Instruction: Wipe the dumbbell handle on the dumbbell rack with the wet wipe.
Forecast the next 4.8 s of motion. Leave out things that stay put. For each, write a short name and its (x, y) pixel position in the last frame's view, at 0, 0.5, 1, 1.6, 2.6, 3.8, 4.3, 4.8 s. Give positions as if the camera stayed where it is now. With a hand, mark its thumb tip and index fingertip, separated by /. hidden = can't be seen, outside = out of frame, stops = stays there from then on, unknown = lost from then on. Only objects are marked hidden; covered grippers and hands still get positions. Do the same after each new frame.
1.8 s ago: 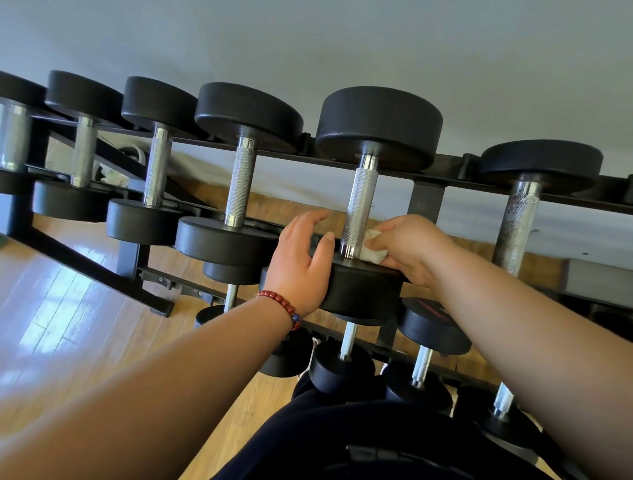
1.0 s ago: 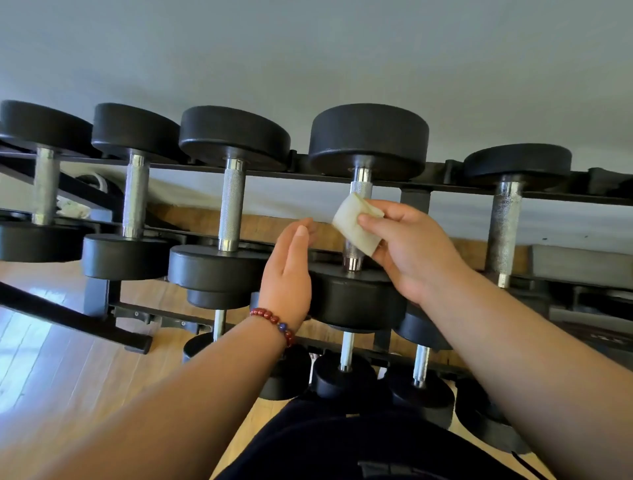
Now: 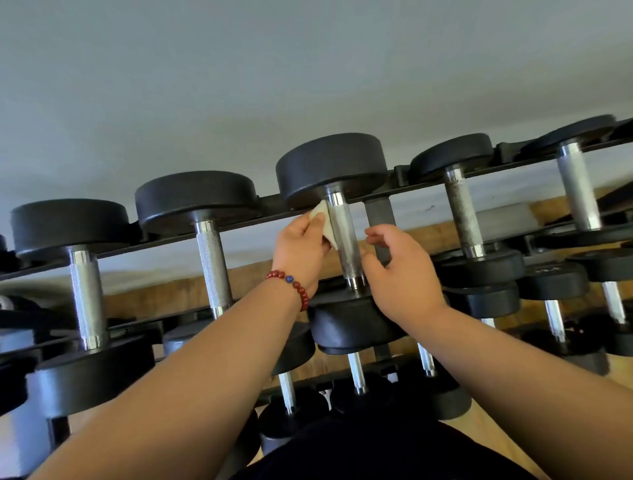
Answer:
white wet wipe: (323, 222) (326, 222) (326, 224) (328, 226) (331, 216) (331, 236) (326, 221) (338, 249)
left hand: (321, 215)/(332, 215) (323, 205)/(336, 210) (322, 216)/(333, 216) (321, 213)/(338, 217) (334, 204)/(346, 211) (336, 215)/(332, 221) (322, 214)/(335, 215) (329, 227)/(340, 234)
right hand: (362, 246)/(364, 222) (366, 250)/(360, 234) (366, 251)/(360, 237) (366, 250)/(360, 238) (366, 250)/(358, 242) (366, 250)/(360, 239) (367, 252)/(368, 251) (360, 251)/(365, 250)

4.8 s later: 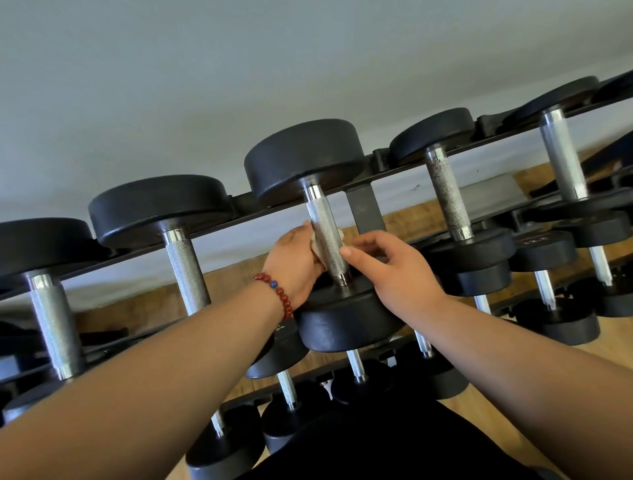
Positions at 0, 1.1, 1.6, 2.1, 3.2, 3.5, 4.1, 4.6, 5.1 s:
white wet wipe: (319, 245) (307, 213) (322, 269) (319, 265) (345, 294) (348, 305) (332, 311) (365, 299) (361, 311)
left hand: (309, 223)/(320, 229) (296, 200)/(317, 200) (321, 247)/(342, 251) (313, 261)/(332, 256) (341, 313)/(346, 272) (354, 338)/(361, 300) (313, 319)/(314, 286) (314, 321)/(314, 283) (329, 313)/(331, 276)
right hand: (341, 248)/(348, 245) (347, 245)/(350, 263) (347, 245)/(352, 266) (349, 244)/(353, 268) (384, 245)/(369, 257) (394, 272)/(374, 254) (336, 335)/(320, 302) (381, 314)/(365, 274) (370, 335)/(363, 290)

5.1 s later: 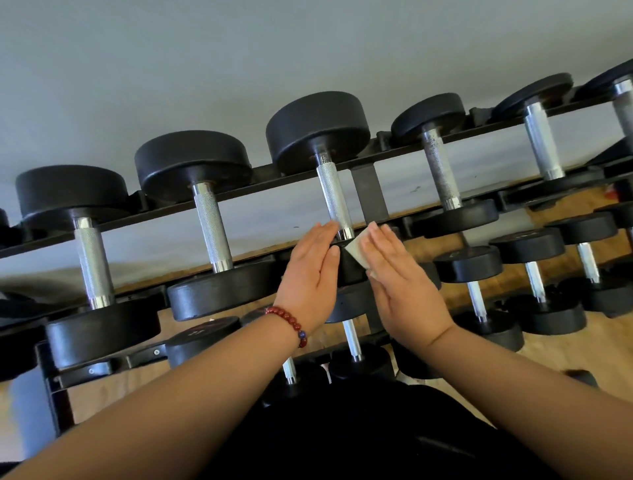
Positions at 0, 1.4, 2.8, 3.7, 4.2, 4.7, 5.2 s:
white wet wipe: (360, 247) (392, 232) (375, 253) (368, 251) (388, 250) (351, 243) (330, 254)
left hand: (333, 249)/(336, 222) (354, 245)/(347, 220) (331, 257)/(319, 225) (359, 245)/(337, 215) (392, 255)/(375, 216) (356, 242)/(325, 224) (338, 257)/(306, 237)
right hand: (367, 265)/(362, 231) (397, 245)/(398, 214) (378, 278)/(370, 229) (385, 255)/(376, 211) (396, 229)/(379, 212) (383, 226)/(364, 204) (384, 227)/(360, 211)

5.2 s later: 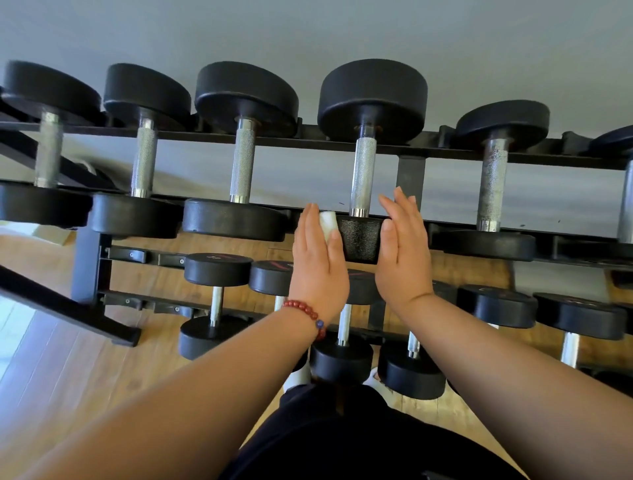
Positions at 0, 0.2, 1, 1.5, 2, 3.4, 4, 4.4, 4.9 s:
white wet wipe: (328, 225) (315, 209) (329, 210) (347, 111) (357, 73) (353, 87) (377, 77) (343, 79) (366, 92)
left hand: (333, 229)/(314, 201) (316, 206)/(309, 198) (335, 211)/(320, 181) (349, 114)/(342, 79) (358, 77)/(352, 45) (354, 92)/(347, 52) (379, 81)/(370, 36) (321, 74)/(331, 56) (339, 62)/(357, 49)
right hand: (389, 218)/(378, 197) (387, 219)/(378, 199) (384, 217)/(384, 190) (387, 123)/(400, 90) (396, 77)/(403, 55) (399, 79)/(405, 59) (400, 81)/(408, 50) (358, 94)/(345, 71) (390, 115)/(372, 72)

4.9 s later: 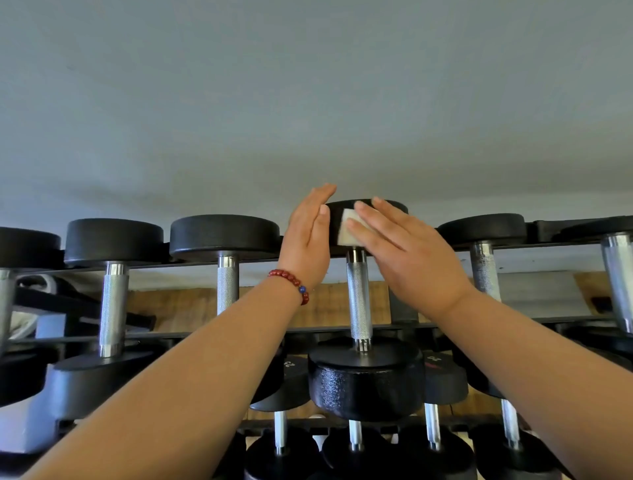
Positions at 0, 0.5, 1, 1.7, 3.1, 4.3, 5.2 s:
white wet wipe: (351, 228) (353, 229) (362, 210) (393, 205) (454, 302) (487, 266) (483, 278)
left hand: (320, 205)/(334, 186) (320, 207)/(333, 190) (340, 197)/(346, 181) (355, 203)/(356, 186) (454, 331)/(448, 288) (486, 321)/(461, 299) (486, 323)/(477, 304)
right hand: (378, 244)/(354, 213) (360, 236)/(358, 205) (364, 220)/(370, 185) (378, 221)/(403, 184) (484, 342)/(464, 294) (523, 288)/(493, 265) (524, 291)/(480, 280)

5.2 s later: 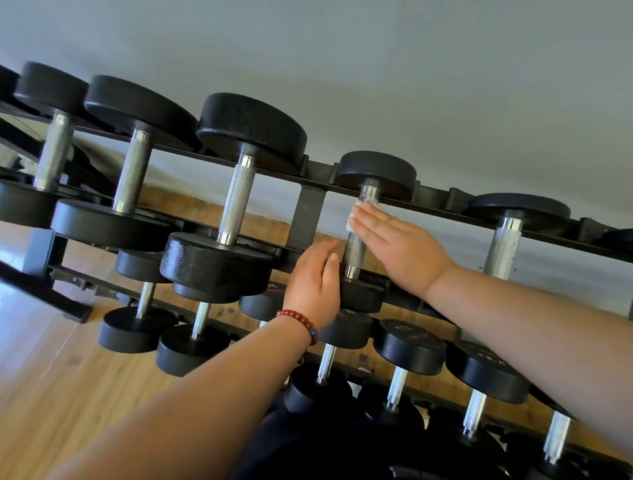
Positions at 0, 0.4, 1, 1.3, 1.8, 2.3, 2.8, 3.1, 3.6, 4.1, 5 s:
white wet wipe: (354, 218) (354, 219) (352, 221) (356, 211) (353, 226) (354, 213) (351, 252) (347, 252) (348, 256) (363, 222) (378, 212)
right hand: (382, 239)/(356, 222) (389, 239)/(357, 218) (386, 245)/(353, 216) (393, 238)/(359, 207) (392, 239)/(356, 218) (389, 241)/(354, 214) (384, 263)/(351, 251) (374, 260)/(348, 255) (381, 271)/(345, 257) (376, 247)/(368, 212) (378, 215)/(377, 198)

